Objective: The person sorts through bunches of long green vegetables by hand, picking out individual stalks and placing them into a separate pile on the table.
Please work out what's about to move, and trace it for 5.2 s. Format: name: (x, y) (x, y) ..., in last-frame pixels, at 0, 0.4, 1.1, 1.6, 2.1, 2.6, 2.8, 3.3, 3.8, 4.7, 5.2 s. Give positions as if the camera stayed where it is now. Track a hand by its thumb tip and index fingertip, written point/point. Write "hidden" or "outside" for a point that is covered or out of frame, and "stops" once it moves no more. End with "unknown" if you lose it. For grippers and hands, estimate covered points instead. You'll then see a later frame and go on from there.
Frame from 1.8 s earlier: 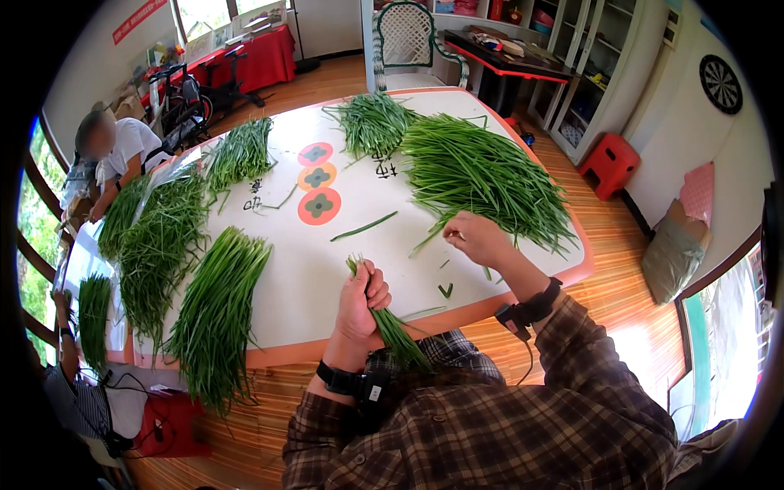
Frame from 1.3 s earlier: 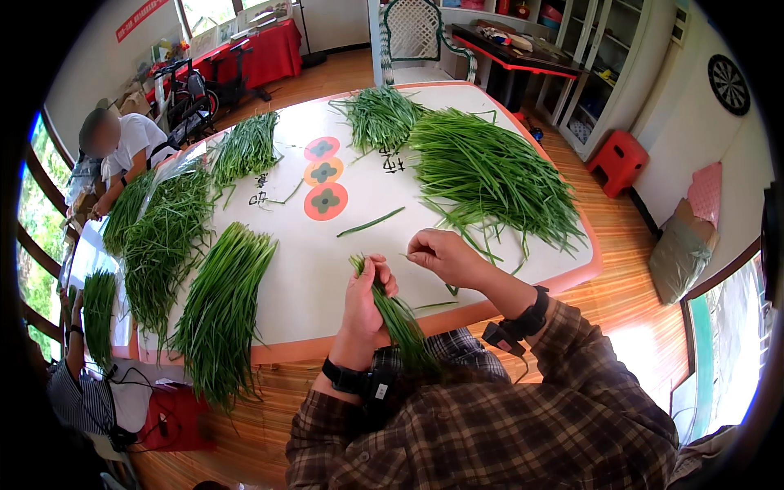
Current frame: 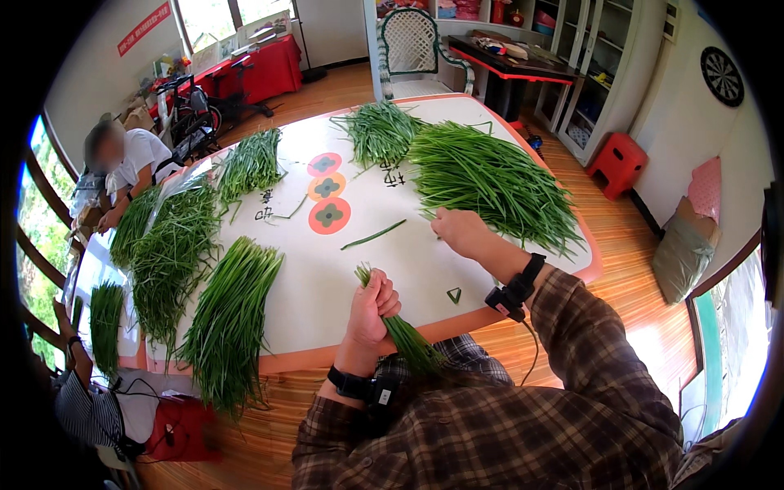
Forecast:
small bunch of green chives: (397, 326) (399, 323) (399, 319) (402, 322) (394, 323) (397, 323) (398, 325) (395, 325) (361, 355) (387, 322) (408, 333)
single chive stalk: (472, 249) (473, 252) (409, 269) (418, 288) (402, 271) hidden hidden hidden hidden hidden hidden
left hand: (375, 270)/(381, 285) (382, 269)/(386, 284) (375, 269)/(391, 264) (388, 273)/(402, 277) (368, 270)/(379, 277) (380, 270)/(393, 275) (382, 272)/(394, 277) (354, 270)/(370, 282) (328, 305)/(343, 306) (355, 274)/(369, 283) (409, 295)/(414, 309)
right hand: (446, 233)/(443, 229) (445, 228)/(440, 226) (417, 228)/(415, 227) (396, 267)/(396, 267) (423, 273)/(427, 268) (431, 272)/(432, 267) (420, 296)/(420, 289) (446, 280)/(445, 277) (411, 274)/(416, 269) (426, 302)/(428, 299) (467, 237)/(466, 231)

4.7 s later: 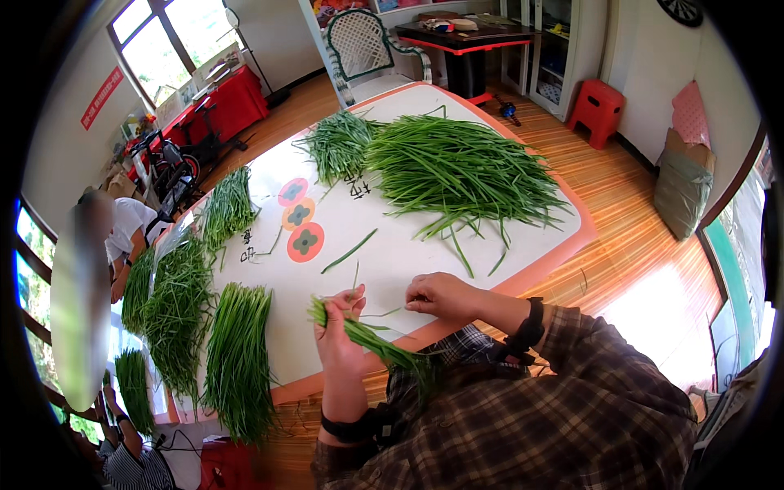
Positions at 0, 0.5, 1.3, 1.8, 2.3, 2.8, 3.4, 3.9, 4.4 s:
small bunch of green chives: (370, 339) (391, 347) (402, 332) (394, 326) (391, 326) (400, 327) (392, 327) (397, 327) (400, 329)
single chive stalk: hidden hidden hidden (463, 244) (430, 236) (412, 314) hidden hidden hidden
left hand: (328, 300)/(345, 305) (383, 309)/(393, 321) (385, 283)/(393, 282) (345, 290)/(360, 292) (359, 287)/(372, 281) (370, 286)/(379, 286) (356, 288)/(369, 298) (365, 290)/(376, 300) (366, 289)/(377, 299)
right hand: (411, 308)/(414, 303) (443, 231)/(441, 224) (397, 296)/(399, 291) (455, 228)/(456, 224) (413, 234)/(414, 228) (390, 298)/(393, 296) (436, 177)/(435, 162) (435, 156)/(441, 117) (444, 176)/(446, 149)

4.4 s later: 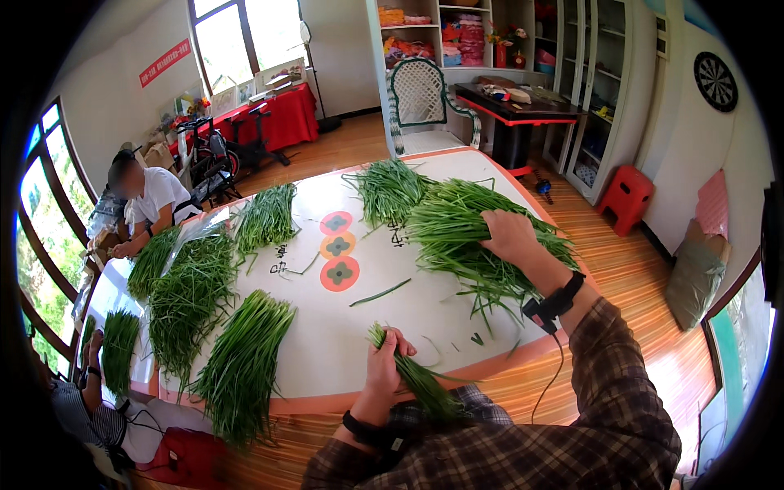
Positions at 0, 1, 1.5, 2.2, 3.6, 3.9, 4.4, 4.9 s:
small bunch of green chives: (413, 372) (413, 373) (414, 374) (415, 374) (293, 404) (395, 388) (409, 377) (412, 379)
large loose heap of green chives: (488, 238) (492, 260) stops
left hand: (391, 329)/(398, 341) (400, 332)/(404, 336) (400, 332)/(404, 337) (399, 332)/(405, 336) (279, 368)/(284, 370) (374, 335)/(379, 341) (404, 328)/(410, 337) (414, 331)/(415, 320)
right hand: (482, 243)/(489, 220) (459, 279)/(460, 271) (452, 285)/(452, 275) (452, 298)/(452, 291) (441, 324)/(440, 311) (442, 325)/(440, 318) (440, 318)/(439, 314) (431, 326)/(429, 322)

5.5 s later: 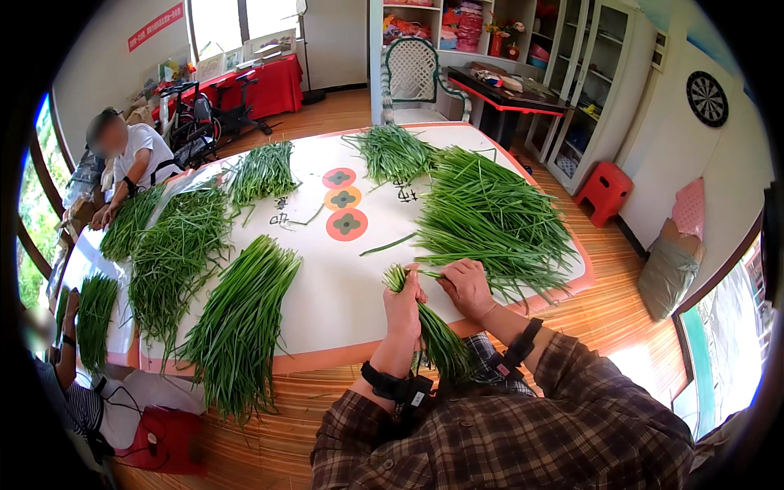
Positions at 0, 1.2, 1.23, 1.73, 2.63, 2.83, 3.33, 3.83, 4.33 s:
small bunch of green chives: (430, 323) (389, 310) (396, 306) (414, 331) (390, 312) (346, 329) (413, 324) (420, 323) (342, 293)
single chive stalk: hidden hidden hidden (429, 262) (410, 274) (405, 307) hidden hidden hidden
left hand: (413, 271)/(418, 266) (371, 259)/(374, 266) (388, 259)/(387, 263) (399, 279)/(400, 279) (343, 257)/(349, 263) (304, 294)/(304, 296) (406, 270)/(407, 267) (410, 269)/(416, 272) (270, 256)/(284, 256)
right hand: (441, 281)/(442, 275) (430, 277)/(428, 270) (431, 275)/(428, 268) (435, 264)/(436, 258) (440, 273)/(441, 271) (435, 269)/(437, 264) (432, 269)/(436, 266) (425, 282)/(427, 276) (436, 274)/(435, 267)

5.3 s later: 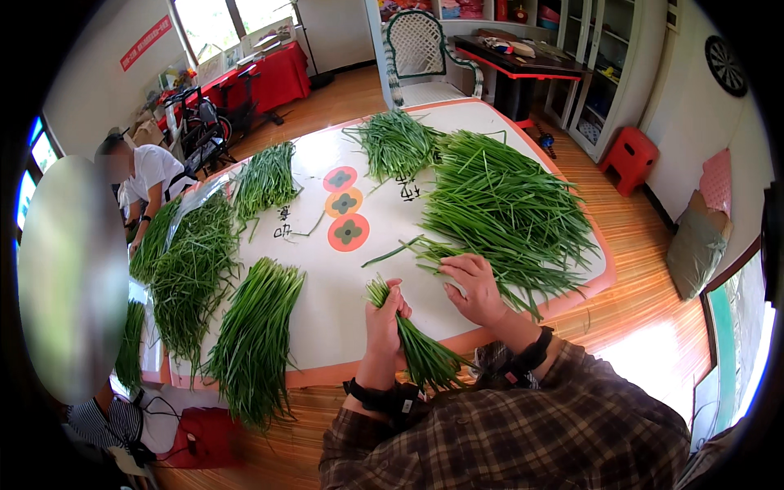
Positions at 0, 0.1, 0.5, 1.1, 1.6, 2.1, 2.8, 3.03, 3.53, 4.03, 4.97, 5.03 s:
small bunch of green chives: (412, 337) (413, 337) (413, 336) (314, 365) (402, 338) (420, 328) (305, 354) (349, 345) (411, 335) stops
single chive stalk: (435, 272) (420, 276) (418, 293) (388, 339) hidden hidden hidden hidden hidden hidden hidden hidden
left hand: (396, 288)/(398, 283) (398, 287)/(399, 280) (395, 288)/(400, 288) (239, 330)/(253, 326) (386, 290)/(391, 291) (410, 275)/(414, 273) (218, 341)/(228, 329) (301, 306)/(308, 300) (394, 283)/(399, 279) stops
right hand: (449, 287)/(444, 269) (444, 301)/(437, 283) (435, 314)/(427, 300) (449, 287)/(446, 269) (458, 282)/(453, 263) (449, 303)/(439, 286) (456, 283)/(447, 271) (457, 284)/(449, 267) (450, 291)/(444, 272) stops

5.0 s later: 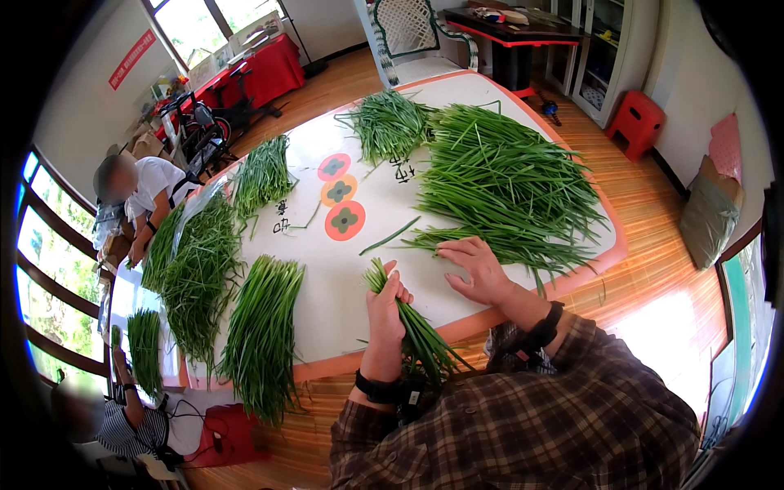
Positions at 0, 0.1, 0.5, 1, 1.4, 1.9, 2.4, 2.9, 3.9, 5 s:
small bunch of green chives: (413, 321) (411, 320) (412, 323) (304, 362) (390, 340) (414, 319) (392, 319) (341, 351) (398, 317) (417, 317)
single chive stalk: hidden hidden hidden hidden (419, 237) (411, 256) (370, 271) hidden hidden hidden
left hand: (395, 272)/(395, 263) (396, 271)/(395, 262) (386, 272)/(393, 276) (253, 329)/(255, 327) (372, 290)/(373, 291) (395, 264)/(396, 262) (344, 273)/(347, 274) (310, 312)/(311, 301) (354, 267)/(362, 269) (401, 266)/(400, 258)
right hand: (450, 274)/(443, 253) (449, 278)/(441, 256) (446, 294)/(433, 276) (453, 270)/(445, 258) (452, 270)/(444, 253) (448, 286)/(437, 265) (446, 283)/(437, 268) (448, 277)/(440, 257) (444, 286)/(435, 274) (447, 292)/(433, 269)

